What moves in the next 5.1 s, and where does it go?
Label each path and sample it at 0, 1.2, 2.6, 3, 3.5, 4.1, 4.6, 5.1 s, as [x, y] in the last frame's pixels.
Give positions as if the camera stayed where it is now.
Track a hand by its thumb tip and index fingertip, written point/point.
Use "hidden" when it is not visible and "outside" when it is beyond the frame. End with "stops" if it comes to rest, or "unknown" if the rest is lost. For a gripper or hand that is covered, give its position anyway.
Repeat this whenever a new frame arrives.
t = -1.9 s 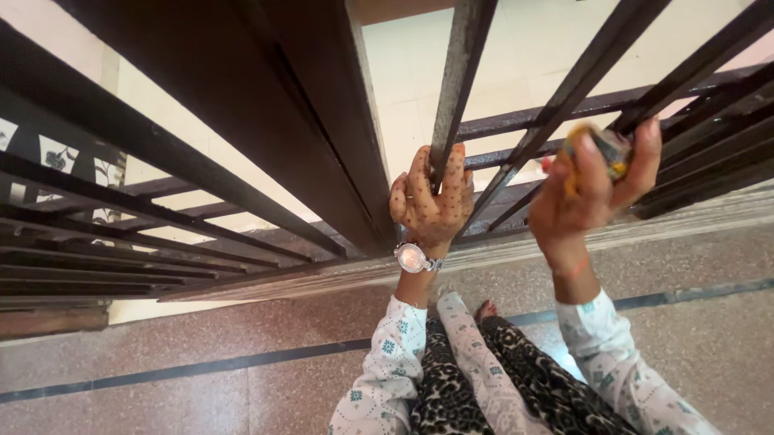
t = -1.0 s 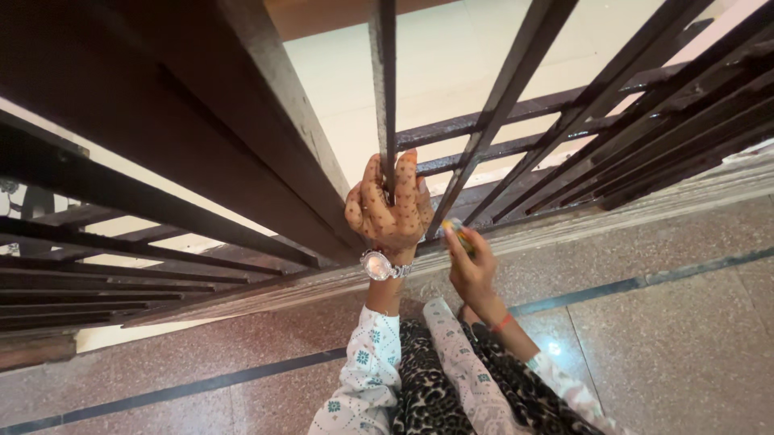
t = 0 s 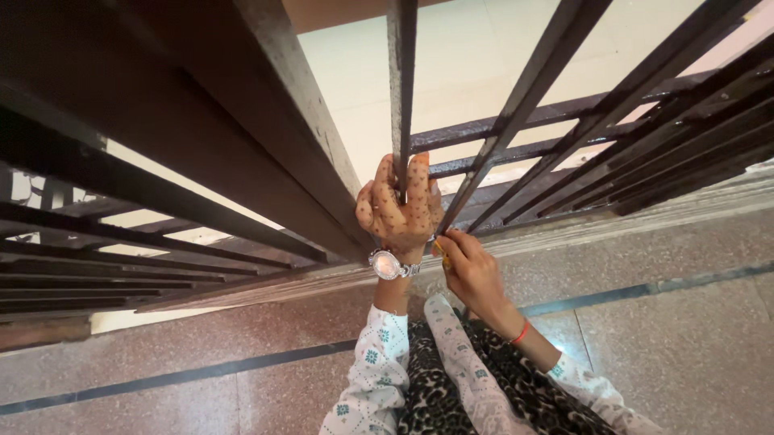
yellow patterned cloth: [443, 254] [460, 243] [528, 239] [508, 246] [523, 226] [566, 211] [553, 223] [467, 236]
left hand: [427, 177]/[418, 154] [415, 177]/[402, 153] [341, 188]/[326, 165] [320, 206]/[271, 212] [322, 203]/[270, 210] [322, 198]/[282, 209] [347, 188]/[323, 158] [367, 188]/[349, 156]
right hand: [450, 259]/[441, 239] [467, 256]/[466, 236] [540, 248]/[535, 229] [516, 261]/[505, 240] [527, 244]/[524, 216] [567, 224]/[569, 202] [561, 242]/[553, 230] [475, 247]/[464, 229]

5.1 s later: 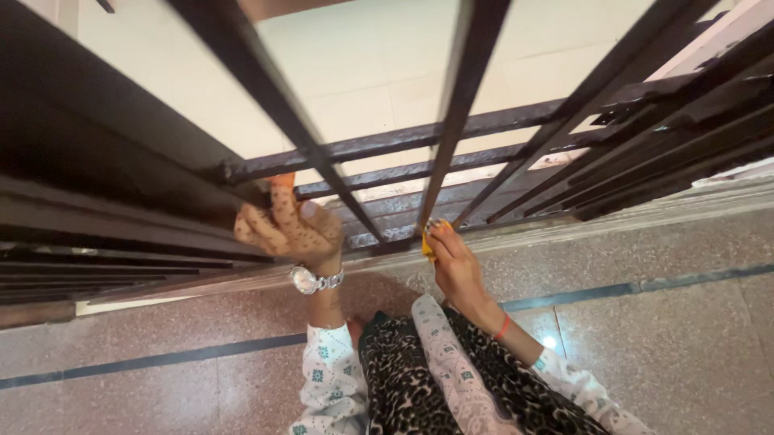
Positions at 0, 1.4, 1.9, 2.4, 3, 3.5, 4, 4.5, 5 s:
yellow patterned cloth: [431, 240] [394, 241] [454, 212] [423, 245] [412, 207] [408, 255] [440, 213] [412, 277] [411, 251]
left hand: [302, 205]/[286, 169] [342, 197]/[328, 169] [405, 212]/[369, 197] [401, 196]/[368, 182] [413, 192]/[378, 187] [408, 201]/[374, 191] [404, 196]/[373, 186] [387, 200]/[362, 193] [408, 237]/[407, 218]
right hand: [438, 252]/[427, 234] [403, 254]/[394, 240] [439, 205]/[473, 200] [410, 229]/[433, 230] [363, 229]/[365, 205] [401, 262]/[403, 239] [424, 192]/[462, 197] [411, 271]/[415, 259] [390, 253]/[386, 230]

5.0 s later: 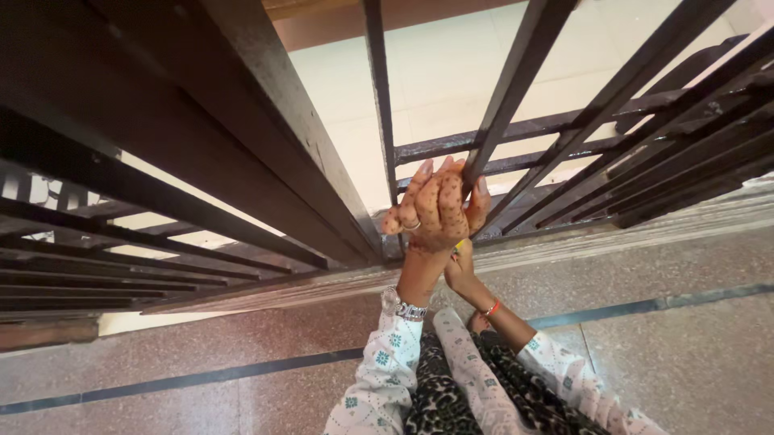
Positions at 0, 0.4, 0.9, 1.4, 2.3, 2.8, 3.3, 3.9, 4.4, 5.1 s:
yellow patterned cloth: [460, 248] [484, 196] [466, 213] [458, 270] [481, 200] [474, 232] [471, 189] [440, 233] [457, 236] [483, 202]
left hand: [456, 235]/[454, 217] [465, 192]/[449, 157] [465, 201]/[455, 167] [450, 219]/[442, 192] [448, 214]/[441, 183] [421, 253]/[424, 230] [452, 210]/[454, 169] [439, 190]/[441, 168] [439, 189]/[438, 165] [433, 192]/[434, 167]
right hand: [439, 249]/[434, 228] [495, 196]/[473, 170] [446, 228]/[453, 206] [467, 275]/[452, 250] [456, 216]/[472, 200] [480, 255]/[475, 247] [423, 199]/[441, 185] [420, 235]/[430, 224] [467, 248]/[458, 228] [454, 203]/[483, 199]

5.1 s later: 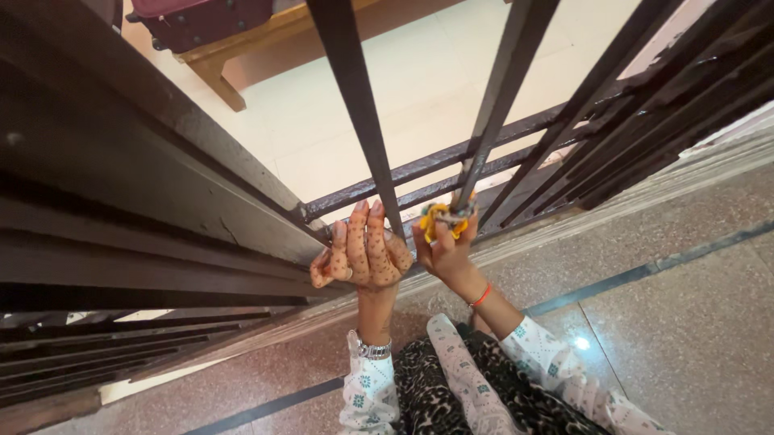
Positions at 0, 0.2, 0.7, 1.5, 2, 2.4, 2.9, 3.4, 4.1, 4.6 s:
yellow patterned cloth: [444, 220] [440, 237] [439, 271] [424, 219] [416, 263] [514, 233] [470, 214] [454, 219] [443, 244] [483, 292]
left hand: [382, 230]/[377, 205] [381, 235]/[378, 217] [402, 258]/[394, 238] [407, 233]/[389, 206] [403, 225]/[390, 203] [408, 229]/[392, 208] [413, 233]/[393, 209] [412, 230]/[392, 206] [410, 229]/[387, 204] [472, 312]/[454, 279]
right hand: [418, 224]/[441, 219] [421, 235]/[437, 234] [450, 282]/[440, 270] [424, 228]/[403, 216] [410, 262]/[411, 247] [479, 246]/[517, 233] [432, 228]/[464, 204] [479, 204]/[469, 185] [440, 240]/[440, 235] [497, 286]/[488, 257]

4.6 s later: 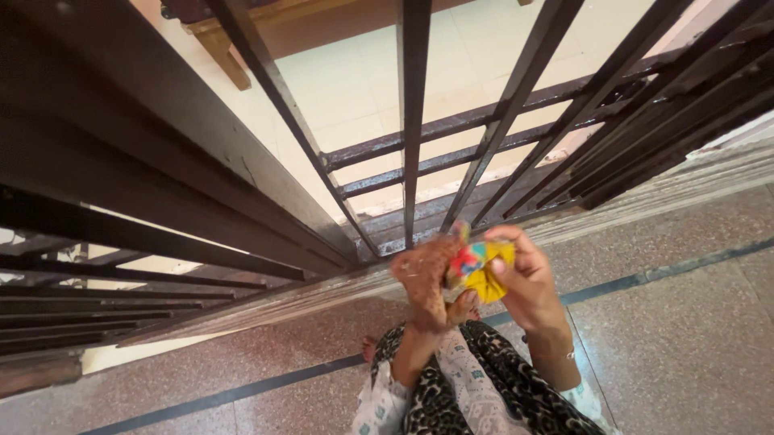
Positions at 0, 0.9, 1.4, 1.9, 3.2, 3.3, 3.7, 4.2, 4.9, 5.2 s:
yellow patterned cloth: [480, 268] [447, 204] [431, 203] [420, 204] [415, 252] [421, 263] [428, 247] [438, 205] [439, 214] [460, 196]
left hand: [468, 287]/[452, 254] [426, 223]/[409, 202] [416, 219]/[397, 193] [401, 210]/[400, 200] [406, 264]/[397, 260] [405, 271]/[400, 266] [400, 268]/[388, 250] [402, 221]/[401, 211] [412, 233]/[414, 224] [398, 211]/[390, 203]
right hand: [493, 263]/[487, 236] [459, 222]/[479, 190] [456, 176]/[460, 163] [464, 185]/[469, 167] [447, 255]/[452, 238] [451, 264]/[458, 252] [465, 257]/[464, 234] [466, 198]/[468, 190] [446, 218]/[446, 213] [490, 185]/[514, 182]

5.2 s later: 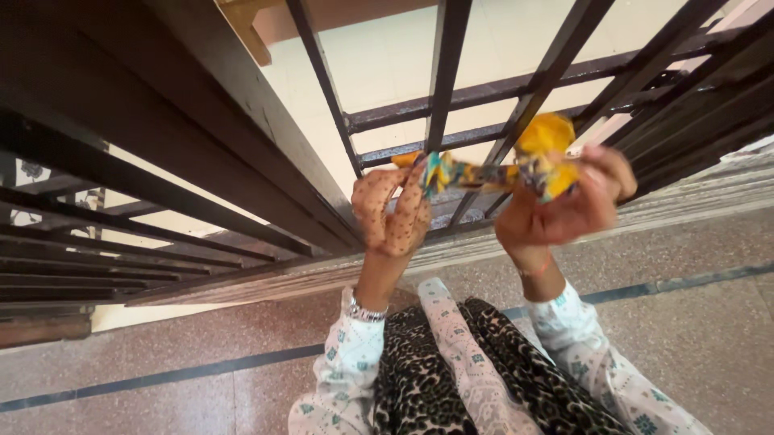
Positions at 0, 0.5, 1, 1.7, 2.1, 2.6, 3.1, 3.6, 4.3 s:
yellow patterned cloth: [490, 173] [456, 199] [444, 218] [433, 241] [481, 164] [491, 168] [478, 163] [458, 193] [438, 224]
left hand: [422, 186]/[417, 176] [435, 223]/[440, 217] [425, 243]/[432, 231] [412, 249]/[413, 242] [434, 173]/[422, 176] [434, 199]/[421, 201] [446, 186]/[430, 197] [433, 215]/[428, 226] [415, 241]/[415, 241]
right hand: [522, 164]/[549, 161] [458, 198]/[460, 190] [453, 228]/[450, 211] [462, 250]/[457, 239] [514, 171]/[515, 156] [518, 186]/[539, 173] [505, 187]/[522, 151] [462, 202]/[478, 187] [454, 238]/[454, 222]

